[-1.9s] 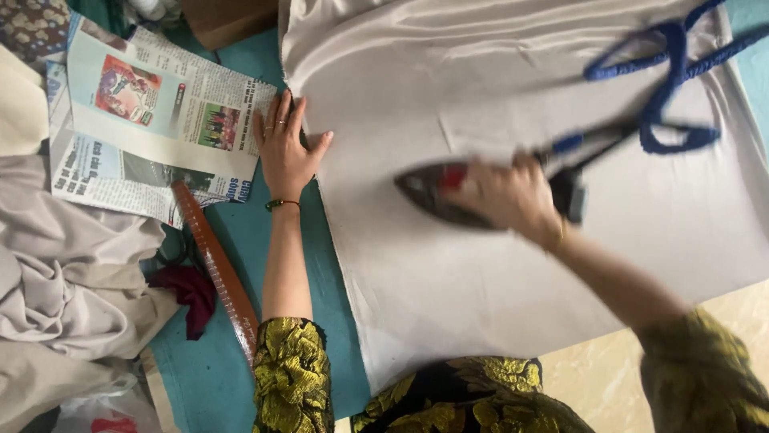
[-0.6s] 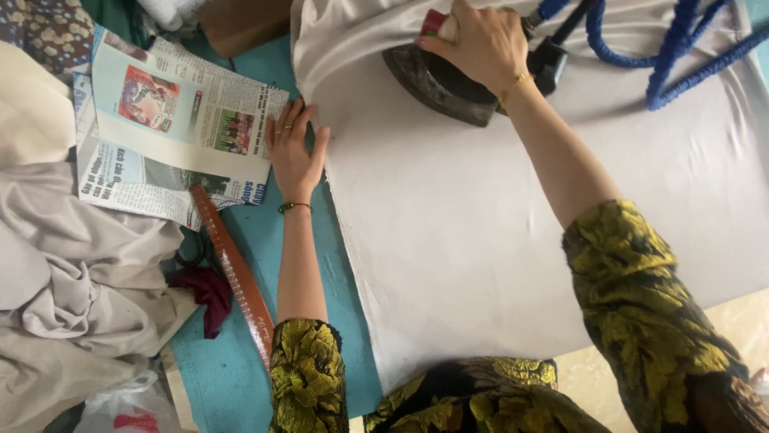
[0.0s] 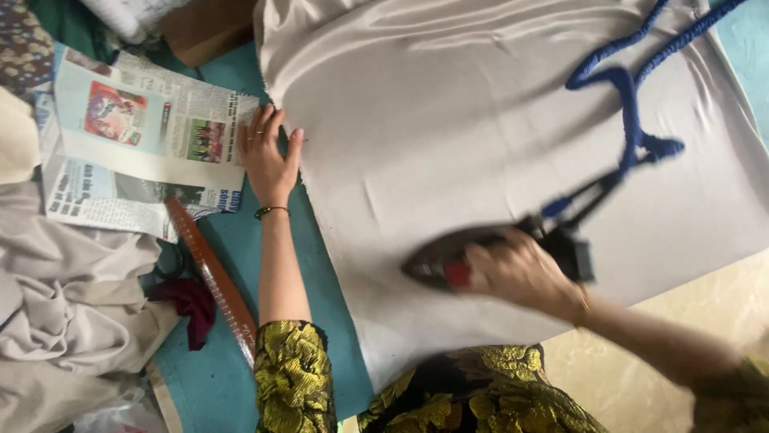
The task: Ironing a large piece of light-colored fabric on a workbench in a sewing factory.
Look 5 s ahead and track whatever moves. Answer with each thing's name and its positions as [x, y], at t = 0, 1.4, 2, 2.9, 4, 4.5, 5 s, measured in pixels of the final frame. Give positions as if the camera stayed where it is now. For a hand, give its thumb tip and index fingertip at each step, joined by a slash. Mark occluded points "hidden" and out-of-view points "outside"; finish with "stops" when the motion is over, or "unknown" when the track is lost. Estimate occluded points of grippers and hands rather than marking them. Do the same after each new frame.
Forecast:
black steam iron with red handle and blue hose: [490, 259] [518, 77] [543, 272] [546, 176] hidden [691, 234] [734, 189]
left hand: [304, 130]/[284, 111] [323, 147]/[289, 116] [428, 288]/[398, 260] [482, 281]/[448, 262] [475, 278]/[442, 264] stops
right hand: [459, 290]/[473, 258] [487, 53]/[522, 33] [500, 290]/[527, 259] [504, 193]/[523, 156] unknown

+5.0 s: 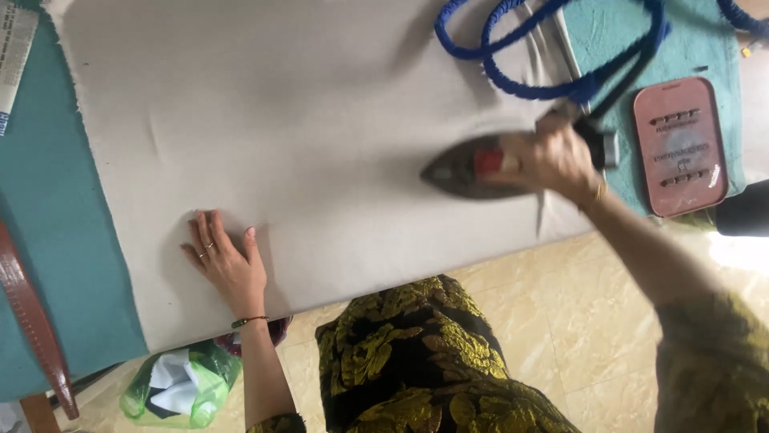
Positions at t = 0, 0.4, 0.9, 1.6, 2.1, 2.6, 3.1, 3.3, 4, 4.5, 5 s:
black steam iron with red handle and blue hose: [514, 162] [511, 45] [502, 31] [522, 72] [566, 194] [529, 76] [525, 75] [531, 119] [679, 165] [722, 128] [696, 147]
large light-colored satin fabric: [324, 126] [324, 126] [324, 126] [324, 126] [324, 126] [324, 126] [324, 126] [324, 126] [324, 126] [324, 126] [360, 132]
left hand: [252, 228]/[215, 213] [244, 228]/[210, 216] [430, 205]/[403, 175] [427, 207]/[398, 179] [420, 206]/[397, 187] [430, 212]/[400, 187] [420, 223]/[387, 201] [420, 225]/[388, 204] [278, 268]/[239, 272] [196, 280]/[158, 297] [153, 267]/[136, 278]
right hand: [490, 177]/[513, 152] [474, 26]/outside [460, 25]/outside [489, 92]/[516, 53] [545, 233]/[553, 197] [489, 85]/[527, 53] [484, 79]/[517, 46] [497, 136]/[525, 99] [649, 160]/[676, 135] [709, 113]/[754, 84] [597, 174]/[613, 167]

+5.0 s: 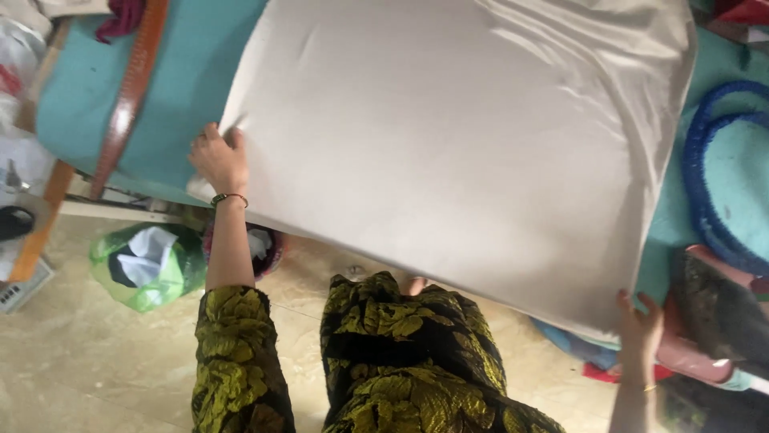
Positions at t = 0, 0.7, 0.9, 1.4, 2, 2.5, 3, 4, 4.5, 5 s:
large light-colored satin fabric: [451, 138] [416, 168] [421, 195] [431, 157] [448, 145] [452, 117] [452, 123] [439, 98] [434, 95] [422, 111]
left hand: [235, 129]/[218, 128] [140, 206]/[146, 203] [164, 269]/[154, 269] [180, 213]/[174, 212] [255, 108]/[240, 90] outside outside outside [297, 104]/[279, 72] [206, 166]/[183, 165]
right hand: [624, 290]/[640, 295] [655, 370]/[649, 361] [588, 408]/[593, 396] [576, 348]/[579, 349] [637, 223]/[652, 215] [664, 111]/[674, 123] [646, 40]/[638, 55] [693, 30]/[703, 29] [631, 191]/[650, 175] [621, 335]/[612, 327]

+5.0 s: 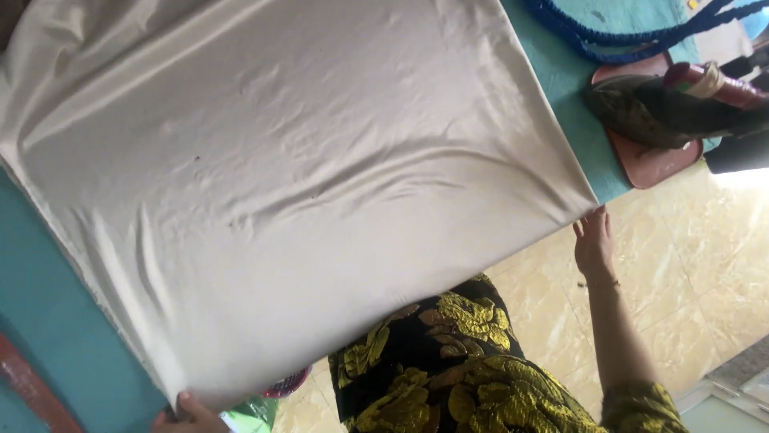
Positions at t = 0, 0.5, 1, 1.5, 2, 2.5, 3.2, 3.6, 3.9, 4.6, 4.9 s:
black steam iron with red handle and blue hose: [675, 108] [675, 108] [675, 108] [675, 108] [675, 108] [692, 97] [573, 192] [529, 163] [523, 95] [512, 174] [482, 68]
left hand: [182, 393]/[165, 411] [153, 410]/[151, 418] [255, 329]/[212, 332] [393, 293]/[375, 253] [485, 279]/[476, 233] [516, 258]/[514, 215] [298, 302]/[254, 299] [298, 289]/[255, 280] [293, 269]/[252, 256] [291, 259]/[250, 245] [284, 248]/[242, 237]
right hand: [603, 207]/[591, 200] [622, 199]/[603, 220] [561, 180]/[604, 173] [484, 101]/[484, 67] [474, 43]/[481, 4] [680, 95]/[733, 27] [576, 201]/[581, 158] [513, 148]/[527, 114] [503, 69]/[542, 55] [498, 155]/[514, 132] [468, 8]/[499, 11]

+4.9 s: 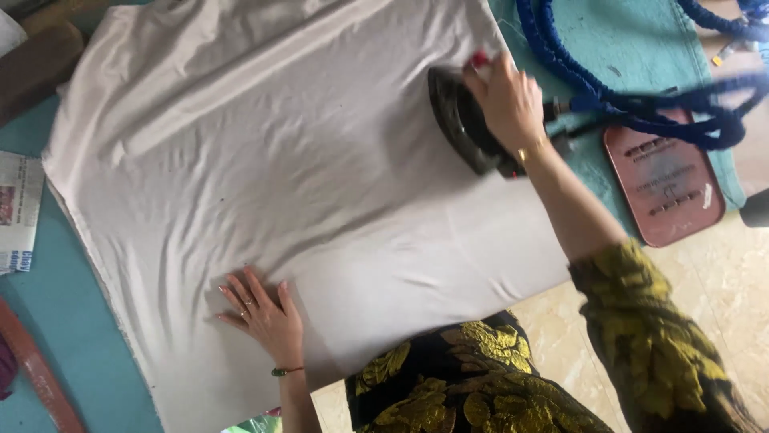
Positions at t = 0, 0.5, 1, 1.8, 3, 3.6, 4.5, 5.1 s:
black steam iron with red handle and blue hose: [487, 118] [478, 46] [518, 197] [490, 137] [436, 72] [522, 239] [395, 122] [461, 283]
left hand: [283, 284]/[245, 271] [279, 281]/[243, 271] [275, 276]/[237, 266] [266, 296]/[228, 287] [342, 289]/[299, 283] [341, 288]/[301, 279] [295, 323]/[252, 314] [256, 322]/[211, 319]
right hand: [466, 71]/[496, 74] outside [500, 163]/[531, 168] [463, 115]/[494, 106] [392, 60]/[425, 37] [499, 292]/[498, 258] [343, 132]/[348, 91] [416, 334]/[425, 298]

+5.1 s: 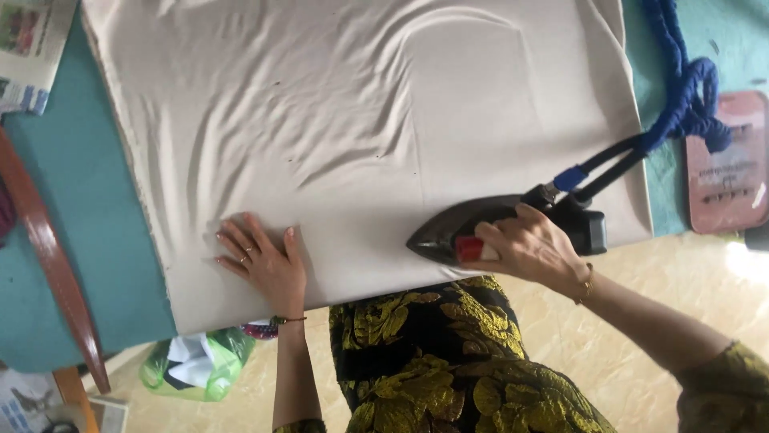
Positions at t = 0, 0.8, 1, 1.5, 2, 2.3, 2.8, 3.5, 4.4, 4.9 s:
black steam iron with red handle and blue hose: [500, 236] [497, 148] [558, 206] [624, 197] [609, 234] [559, 195] [450, 54] [432, 129] [429, 95] [431, 72]
left hand: [291, 227]/[245, 214] [298, 239]/[257, 223] [308, 252]/[269, 236] [305, 252]/[264, 241] [299, 252]/[260, 244] [296, 251]/[259, 246] [297, 252]/[259, 246] [300, 203]/[275, 178] outside outside
right hand: [464, 267]/[481, 234] [461, 154]/[489, 126] [516, 224]/[538, 200] [584, 212]/[620, 190] [566, 252]/[595, 224] [511, 204]/[540, 173] [391, 25]/[442, 2] [389, 110]/[432, 92] [388, 106]/[427, 80] [386, 86]/[427, 64]

